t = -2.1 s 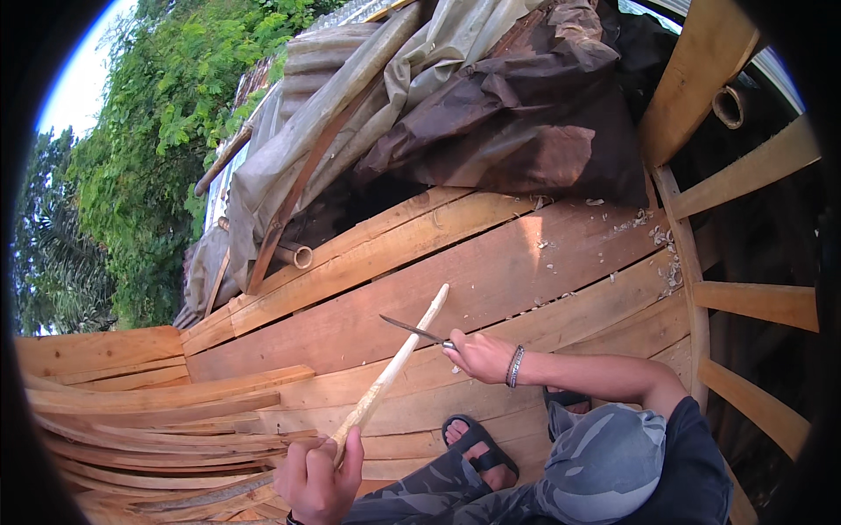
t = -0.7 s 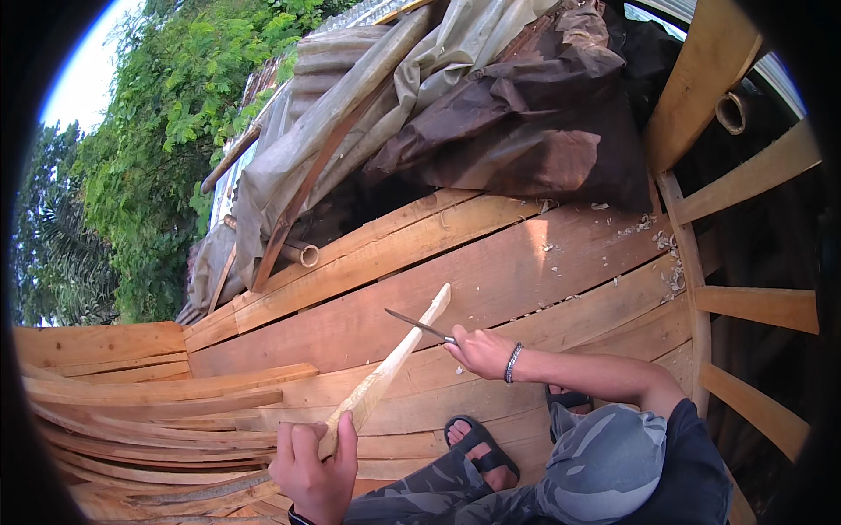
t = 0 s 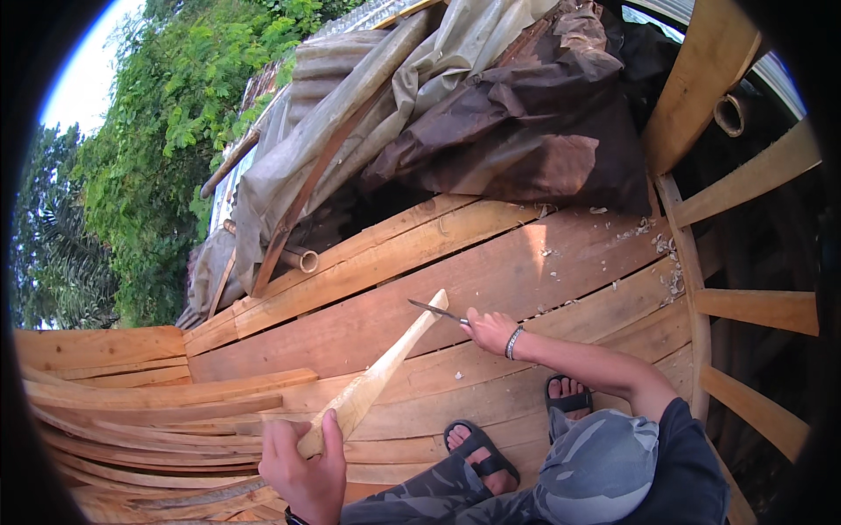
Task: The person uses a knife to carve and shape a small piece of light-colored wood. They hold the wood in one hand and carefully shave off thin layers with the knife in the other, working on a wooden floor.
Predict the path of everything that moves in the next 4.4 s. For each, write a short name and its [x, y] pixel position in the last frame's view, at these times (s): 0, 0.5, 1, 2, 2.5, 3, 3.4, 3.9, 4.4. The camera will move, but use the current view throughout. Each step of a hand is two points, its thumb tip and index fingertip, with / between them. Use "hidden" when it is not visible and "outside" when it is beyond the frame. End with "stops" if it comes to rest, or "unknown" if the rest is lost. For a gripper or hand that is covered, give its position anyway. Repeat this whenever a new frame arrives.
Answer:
light-colored carved wood piece: [374, 375] [376, 374] [374, 377] [372, 374] [366, 376] [383, 382] [388, 381] [373, 377] [371, 393]
narrow-bladed carving knife: [447, 315] [448, 314] [445, 317] [430, 330] [438, 328] [435, 340] [431, 344] [443, 328] [406, 390]
left hand: [326, 418]/[303, 437] [321, 416]/[297, 436] [316, 416]/[293, 435] [310, 416]/[288, 435] [305, 416]/[285, 433] [337, 428]/[317, 444] [345, 434]/[327, 452] [312, 420]/[296, 435] [339, 468]/[307, 438]
right hand: [459, 330]/[474, 326] [459, 329]/[474, 326] [456, 330]/[471, 327] [450, 339]/[464, 337] [446, 355]/[461, 353] [447, 359]/[463, 362] [448, 361]/[461, 364] [449, 352]/[463, 354] [434, 396]/[450, 391]

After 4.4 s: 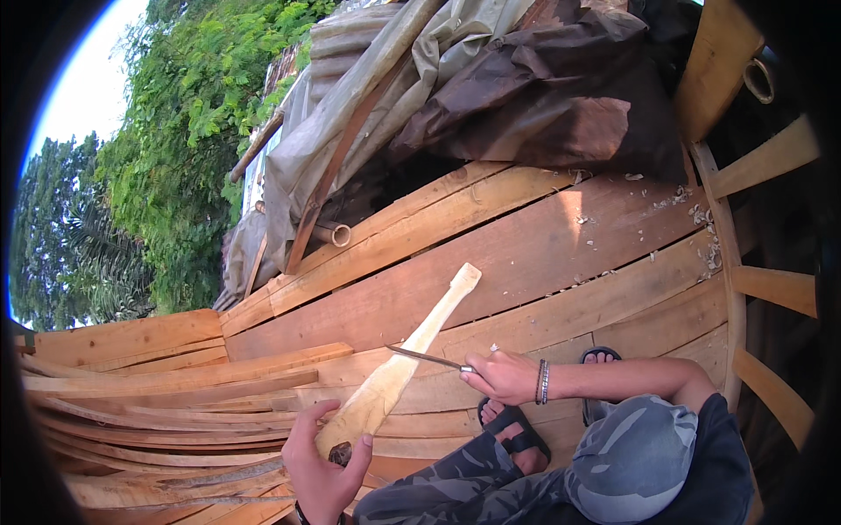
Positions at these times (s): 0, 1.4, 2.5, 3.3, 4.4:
light-colored carved wood piece: [401, 364] [499, 295] [502, 303] [503, 307] [507, 310]
narrow-bladed carving knife: [439, 361] [512, 336] [513, 294] [513, 327] [516, 319]
left hand: [365, 441]/[334, 410] [523, 384]/[516, 372] [520, 394]/[514, 385] [521, 398]/[515, 389] [525, 402]/[518, 394]
right hand: [468, 367]/[484, 362] [519, 340]/[547, 325] [518, 312]/[547, 301] [518, 315]/[545, 301] [520, 309]/[548, 294]

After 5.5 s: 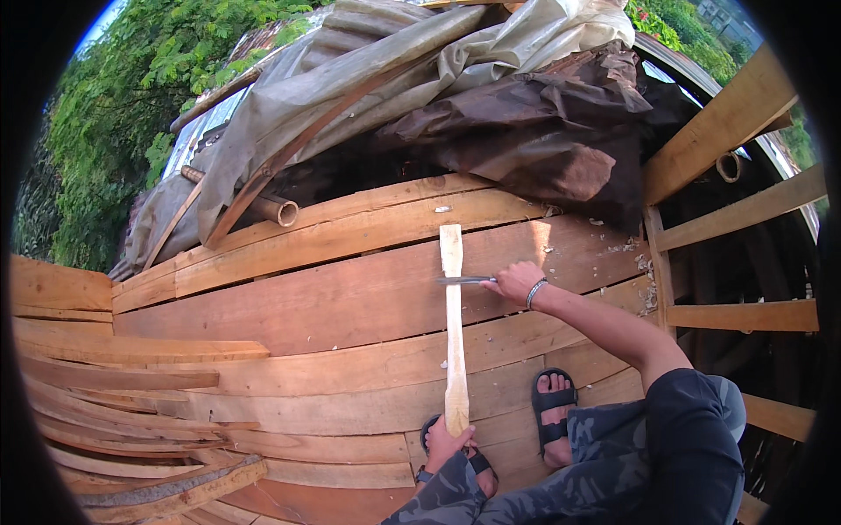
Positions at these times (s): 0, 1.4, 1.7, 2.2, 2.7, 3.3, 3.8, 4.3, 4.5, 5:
narrow-bladed carving knife: [473, 280] [461, 306] [457, 319] [458, 282] [476, 234] [468, 251] [457, 320] [463, 317] [467, 277] [467, 309]
right hand: [483, 300]/[508, 299] [471, 323]/[496, 313] [470, 304]/[494, 300] [468, 296]/[490, 294] [476, 267]/[501, 270] [473, 272]/[497, 274] [471, 313]/[495, 305] [474, 304]/[498, 301] [474, 297]/[498, 297] [473, 310]/[499, 310]

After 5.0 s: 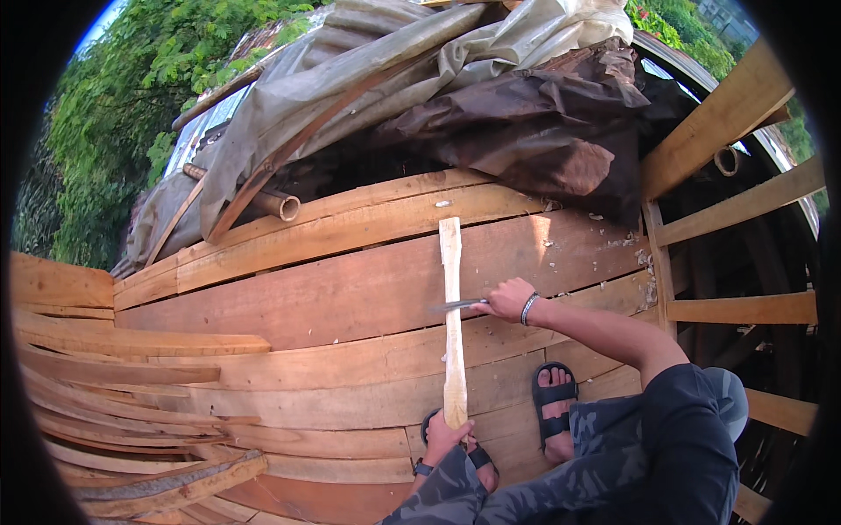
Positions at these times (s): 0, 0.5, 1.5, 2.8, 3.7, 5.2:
light-colored carved wood piece: [453, 325] [451, 325] [442, 336] [441, 338] [441, 342] [442, 345]
narrow-bladed carving knife: [468, 303] [456, 344] [448, 314] [448, 288] [445, 332] [448, 334]
left hand: [471, 420]/[463, 417] [468, 422]/[461, 421] [446, 423]/[458, 432] [433, 423]/[456, 436] stops
right hand: [474, 303]/[499, 304] [469, 332]/[492, 323] [462, 336]/[485, 324] [455, 310]/[483, 310] [454, 322]/[483, 318] [461, 323]/[490, 315]

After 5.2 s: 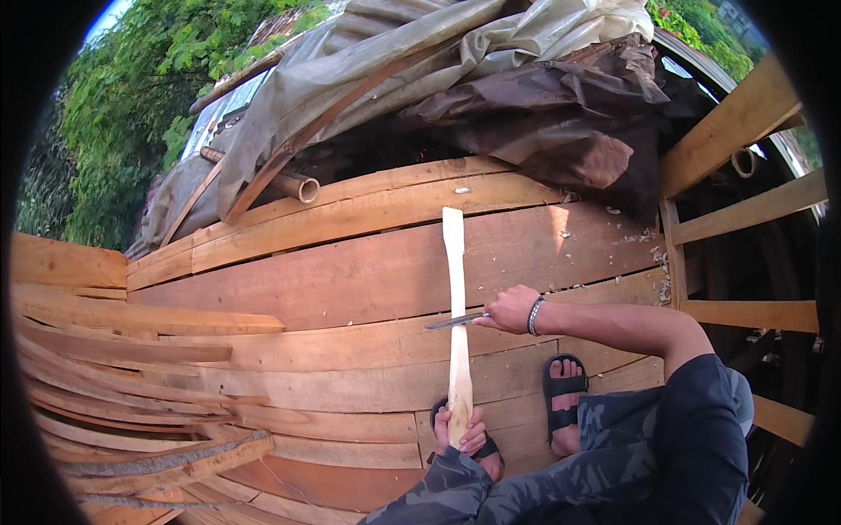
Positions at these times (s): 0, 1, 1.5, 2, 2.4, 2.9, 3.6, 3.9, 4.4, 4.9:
light-colored carved wood piece: [459, 329] [458, 325] [434, 308] [347, 292] hidden outside outside hidden hidden hidden
narrow-bladed carving knife: [465, 319] [467, 293] [452, 260] [450, 293] hidden hidden hidden hidden hidden hidden
left hand: [444, 410]/[467, 425] [443, 406]/[466, 422] [443, 396]/[451, 408] [397, 462]/[399, 452] unknown
right hand: [479, 308]/[508, 303] [479, 290]/[508, 288] [473, 274]/[497, 248] [469, 371]/[516, 328] unknown

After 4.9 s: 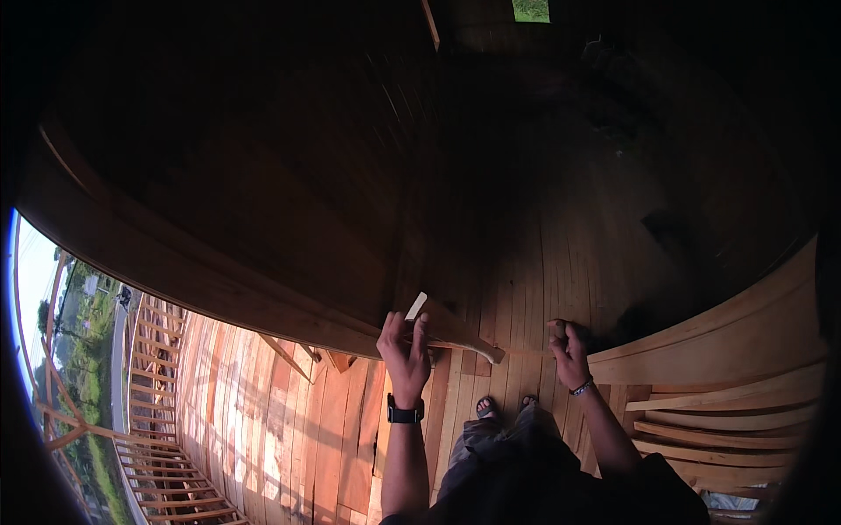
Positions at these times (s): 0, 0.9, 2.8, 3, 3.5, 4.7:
light-colored carved wood piece: [451, 331] [506, 216] [629, 263] [619, 267] [636, 256] [654, 110]
narrow-bladed carving knife: [559, 333] hidden [637, 350] [641, 338] [641, 338] hidden
broad curved knife with wooden handle: hidden hidden hidden hidden [652, 347] [656, 161]
left hand: [421, 313]/[415, 328] [466, 192]/[476, 183] [627, 265]/[629, 267] [618, 263]/[622, 268] [637, 258]/[636, 259] [670, 129]/[690, 129]
right hand: [553, 339]/[553, 328] [528, 310]/[527, 310] [631, 357]/[627, 356] [633, 345]/[632, 354] [642, 342]/[645, 351] [626, 130]/[625, 154]

